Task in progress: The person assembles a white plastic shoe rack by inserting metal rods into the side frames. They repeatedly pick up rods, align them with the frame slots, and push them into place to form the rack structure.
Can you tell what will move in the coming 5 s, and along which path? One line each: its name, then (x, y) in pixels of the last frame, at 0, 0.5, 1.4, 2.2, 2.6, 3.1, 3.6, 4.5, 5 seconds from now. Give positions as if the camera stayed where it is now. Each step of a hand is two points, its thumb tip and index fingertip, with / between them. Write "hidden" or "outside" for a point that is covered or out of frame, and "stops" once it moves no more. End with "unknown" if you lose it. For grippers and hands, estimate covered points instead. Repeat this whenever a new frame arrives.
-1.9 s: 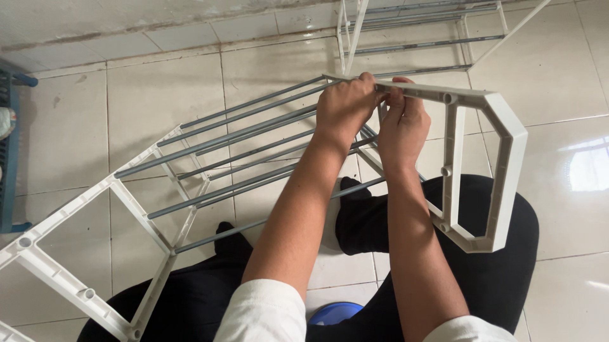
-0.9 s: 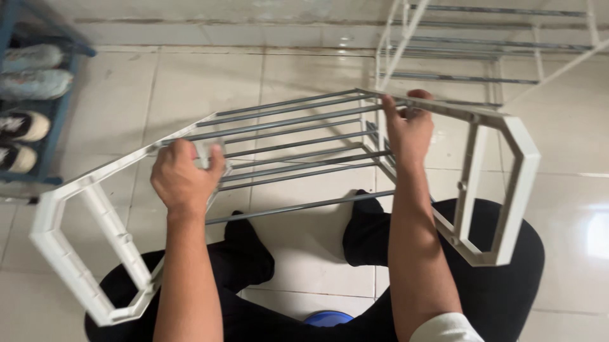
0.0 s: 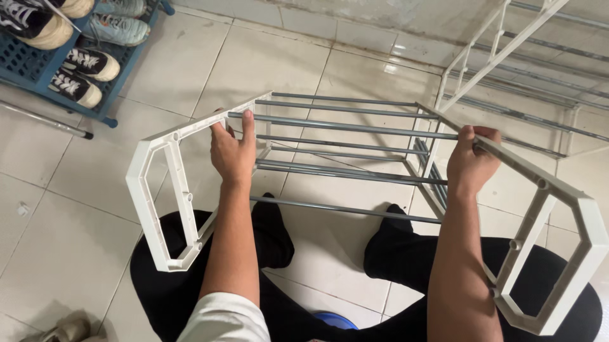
white plastic shoe rack with metal rods: (343, 161) (343, 151) (337, 99) (351, 95) (351, 95) (351, 95) (351, 95) (351, 95) (338, 105)
grey metal rod: hidden hidden hidden hidden (473, 209) (470, 202) (486, 207) (467, 120) (335, 134)
left hand: (249, 114)/(220, 111) (256, 95)/(226, 100) (293, 131)/(287, 125) (422, 202)/(434, 197) (417, 200)/(429, 195) (410, 200)/(420, 187) (415, 196)/(423, 185) (289, 130)/(280, 122) (197, 116)/(145, 78)
right hand: (469, 129)/(470, 134) (408, 144)/(460, 130) (360, 138)/(364, 131) (476, 226)/(490, 219) (457, 248)/(470, 243) (470, 225)/(479, 213) (486, 224)/(488, 217) (498, 133)/(500, 117) (337, 150)/(341, 114)

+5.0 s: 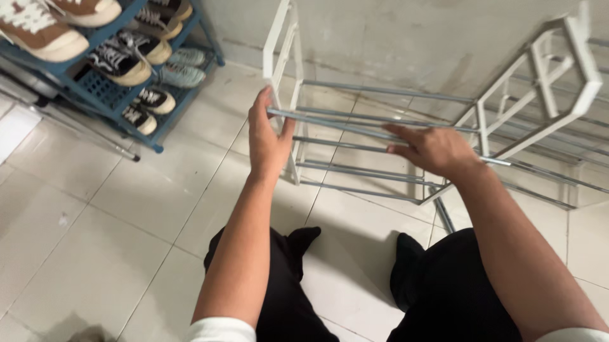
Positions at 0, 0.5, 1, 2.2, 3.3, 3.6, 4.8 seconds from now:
white plastic shoe rack with metal rods: (381, 128) (381, 124) (379, 125) (381, 125) (376, 129) (373, 127) (367, 133)
grey metal rod: (390, 136) (349, 144) (396, 124) (393, 112) (382, 121) stops
left hand: (292, 117)/(267, 87) (273, 103)/(247, 74) (290, 97)/(280, 84) (293, 106)/(280, 109) (278, 111)/(271, 106) (277, 110)/(270, 108) (282, 113)/(274, 113)
right hand: (390, 148)/(392, 126) (333, 145)/(328, 128) (365, 117)/(364, 102) (351, 111)/(360, 110) (336, 114)/(344, 116) (334, 108)/(338, 107) (321, 108)/(323, 111)

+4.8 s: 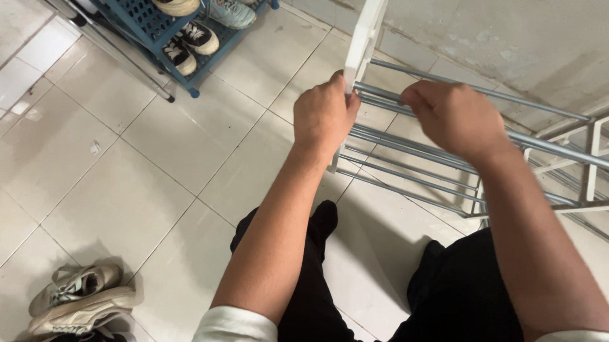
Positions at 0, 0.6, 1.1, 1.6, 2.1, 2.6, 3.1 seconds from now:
white plastic shoe rack with metal rods: (452, 138) (458, 129) (458, 130) (482, 132) (490, 127) (525, 136) (519, 134)
grey metal rod: (485, 125) (493, 122) (493, 123) (508, 130) (507, 122) (493, 128) (489, 124)
left hand: (355, 92)/(345, 91) (355, 92)/(344, 91) (353, 87)/(343, 86) (363, 93)/(327, 36) outside outside outside
right hand: (408, 98)/(407, 102) (395, 95)/(410, 96) (393, 91)/(410, 99) (568, 117)/(594, 105) outside outside outside

